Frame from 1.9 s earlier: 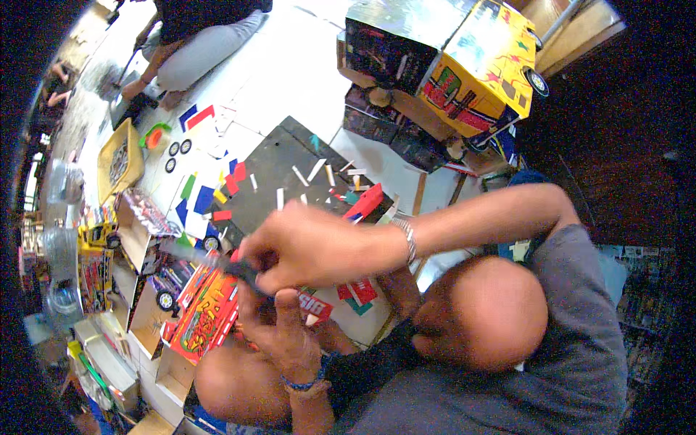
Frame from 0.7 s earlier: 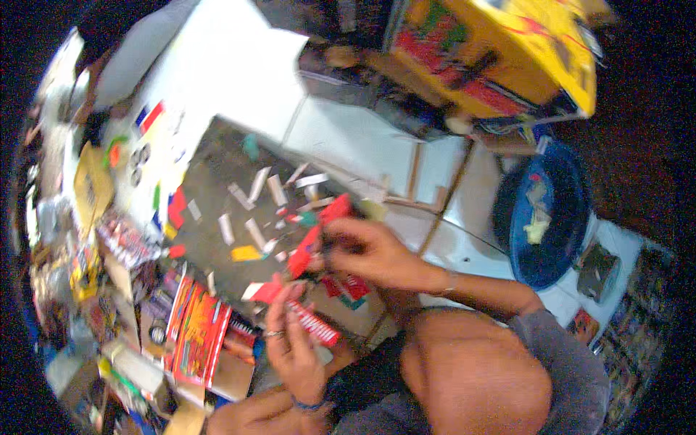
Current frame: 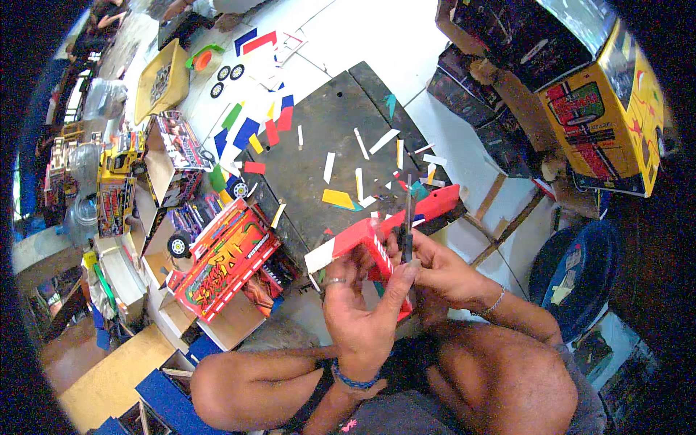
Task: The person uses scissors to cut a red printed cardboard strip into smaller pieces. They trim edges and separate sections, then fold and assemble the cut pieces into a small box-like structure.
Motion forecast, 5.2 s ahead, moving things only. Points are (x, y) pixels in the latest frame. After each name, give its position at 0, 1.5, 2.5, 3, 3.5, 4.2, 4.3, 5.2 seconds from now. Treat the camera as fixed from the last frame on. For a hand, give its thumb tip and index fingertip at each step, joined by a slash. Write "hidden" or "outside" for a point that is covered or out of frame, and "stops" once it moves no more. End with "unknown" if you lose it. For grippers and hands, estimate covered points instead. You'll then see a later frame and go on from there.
black-handled scissors: (408, 223) (427, 239) (418, 239) (417, 251) (410, 261) (431, 211) (431, 225) (415, 240)
red printed cardboard strip with white ends: (377, 252) (377, 254) (375, 281) (362, 280) (363, 267) (381, 279) (383, 275) (371, 268)
left hand: (399, 261)/(367, 237) (378, 261)/(376, 244) (394, 277)/(352, 237) (353, 291)/(322, 244) (342, 285)/(340, 240) (350, 278)/(364, 247) (357, 279)/(364, 250) (353, 273)/(351, 244)
right hand: (396, 269)/(380, 238) (401, 256)/(417, 223) (388, 273)/(392, 242) (394, 291)/(391, 247) (400, 285)/(414, 244) (402, 248)/(428, 202) (393, 259)/(425, 211) (406, 261)/(418, 227)

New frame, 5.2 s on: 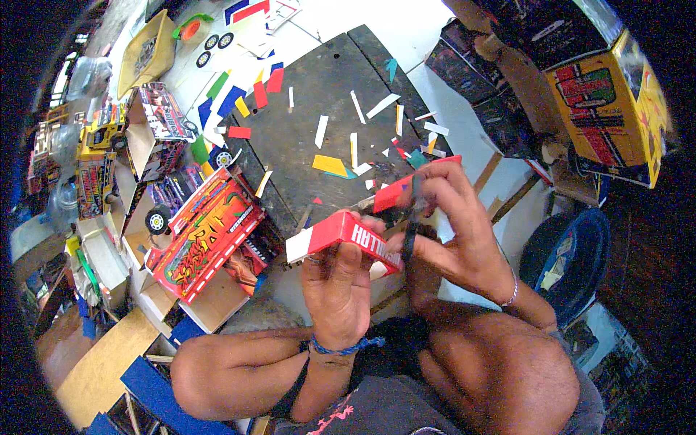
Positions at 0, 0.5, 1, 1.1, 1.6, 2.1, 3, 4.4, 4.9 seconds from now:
black-handled scissors: (414, 212) (383, 233) (381, 227) (380, 226) (381, 226) (381, 226) (462, 153) (433, 177) (503, 159)
red printed cardboard strip with white ends: (368, 240) (358, 238) (359, 233) (358, 233) (358, 233) (361, 232) (380, 248) (389, 262) (368, 264)
left hand: (347, 246)/(345, 214) (337, 248)/(342, 220) (341, 242)/(353, 218) (341, 245)/(350, 216) (341, 243)/(348, 215) (347, 242)/(346, 215) (337, 235)/(362, 211) (361, 232)/(378, 217) (329, 226)/(356, 211)
right hand: (404, 234)/(419, 198) (401, 266)/(418, 236) (403, 263)/(420, 233) (402, 263)/(422, 234) (400, 263)/(425, 236) (401, 261)/(424, 233) (426, 196)/(436, 157) (405, 198)/(420, 168) (471, 174)/(484, 161)

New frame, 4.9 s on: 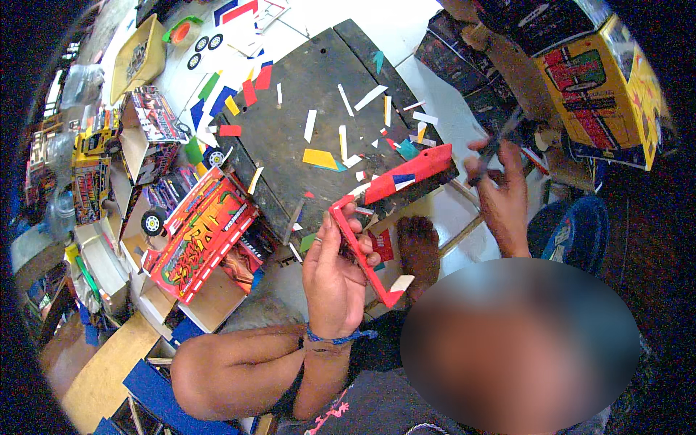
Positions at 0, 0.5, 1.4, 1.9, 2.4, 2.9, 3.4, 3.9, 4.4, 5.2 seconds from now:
black-handled scissors: (495, 147) (451, 246) (449, 242) (449, 242) (449, 242) (449, 242) (449, 242) (449, 242) (449, 242) hidden
red printed cardboard strip with white ends: (361, 257) (326, 261) (307, 248) (317, 237) (319, 249) (354, 222) (333, 233) (339, 209) (321, 218) (328, 218)
red sticker sheet: hidden hidden hidden hidden (386, 224) (418, 218) (378, 199) (392, 223) (387, 198) (385, 205)
pale yellow backing paper: hidden hidden hidden hidden hidden hidden (378, 199) (392, 223) (389, 216) (385, 205)
left hand: (321, 219)/(348, 204) (279, 225)/(305, 213) (266, 213)/(280, 196) (302, 213)/(287, 201) (306, 225)/(310, 207) (405, 259)/(397, 239) (389, 247)/(372, 229) (379, 230)/(379, 214) (385, 226)/(368, 203) (386, 226)/(375, 211)
right hand: (463, 162)/(476, 149) (459, 260)/(466, 249) (472, 221)/(473, 220) (358, 202)/(351, 186) (398, 212)/(395, 206) (427, 191)/(429, 174) (410, 200)/(401, 176) (411, 217)/(422, 194) (422, 195)/(418, 180) (413, 223)/(411, 211)

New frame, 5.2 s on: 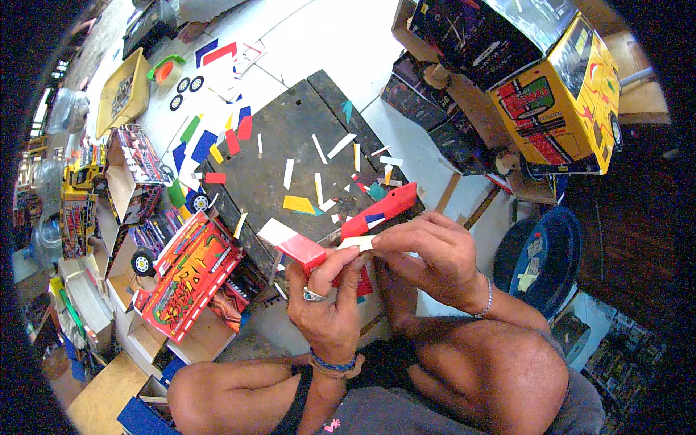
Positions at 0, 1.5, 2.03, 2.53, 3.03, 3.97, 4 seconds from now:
left hand: (361, 262)/(350, 249) (363, 270)/(364, 253) (362, 272)/(361, 259) (363, 271)/(364, 253) (362, 270)/(361, 255) (360, 265)/(356, 248) (359, 265)/(355, 248)

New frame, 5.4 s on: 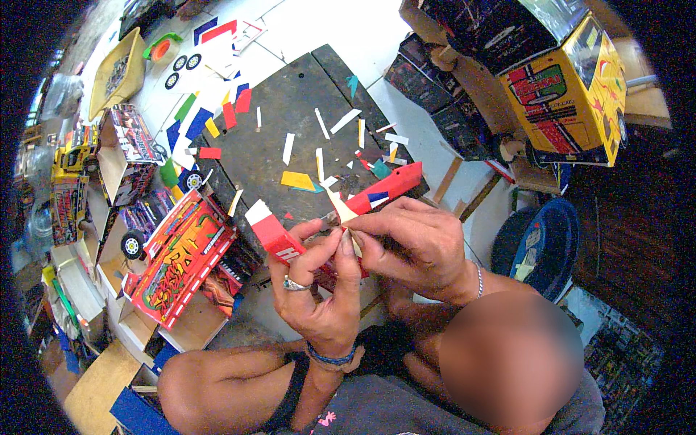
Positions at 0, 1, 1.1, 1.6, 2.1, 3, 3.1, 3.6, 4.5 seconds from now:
red printed cardboard strip with white ends: (289, 252) (295, 254) (292, 254) (300, 256) (311, 266) (338, 246) (329, 245) (311, 254) (360, 266)
red sticker sheet: (343, 212) (332, 215) (331, 213) (328, 213) (347, 212) (376, 232) (384, 240) (393, 205) (444, 232)
pale yellow backing paper: (352, 237) hidden hidden (346, 232) (374, 175) (443, 132) stops
left hand: (345, 243)/(335, 229) (346, 241)/(330, 230) (347, 242)/(333, 230) (350, 245)/(333, 239) (330, 252)/(323, 247) (377, 274)/(370, 260) (372, 269)/(366, 256) (353, 262)/(347, 251) (339, 259)/(364, 254)
right hand: (360, 240)/(352, 222) (365, 242)/(358, 225) (364, 242)/(357, 225) (363, 242)/(356, 225) (407, 166)/(405, 156) (410, 233)/(387, 222) (407, 235)/(400, 223) (419, 191)/(421, 178) (474, 180)/(453, 145)

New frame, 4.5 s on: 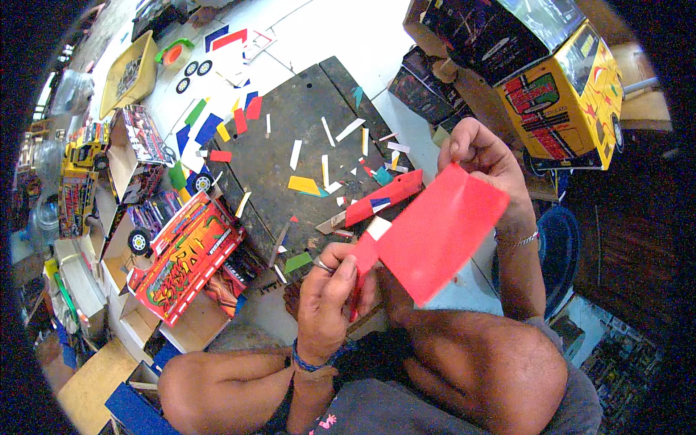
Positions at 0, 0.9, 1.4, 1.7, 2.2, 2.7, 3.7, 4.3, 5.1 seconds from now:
red printed cardboard strip with white ends: (361, 266) (353, 313) (333, 280) (320, 260) (302, 228) (315, 190) (255, 287) (226, 286) (252, 298)
red sticker sheet: (442, 233) (411, 259) (405, 265) (364, 235) (365, 225) (382, 301) (355, 236) (380, 207) (344, 230)
left hand: (341, 259)/(366, 255) (349, 274)/(368, 290) (365, 283)/(378, 277) (338, 275)/(344, 259) (358, 274)/(353, 257) (283, 249)/(339, 218) (304, 234)/(291, 221) (256, 243)/(259, 233) (283, 232)/(274, 228)
right hand: (469, 183)/(451, 151) (451, 223)/(430, 180) (443, 231)/(425, 187) (433, 199)/(412, 170) (365, 257)/(354, 237) (396, 269)/(368, 269) (365, 241)/(362, 231) (389, 199)/(389, 197) (350, 244)/(348, 232)

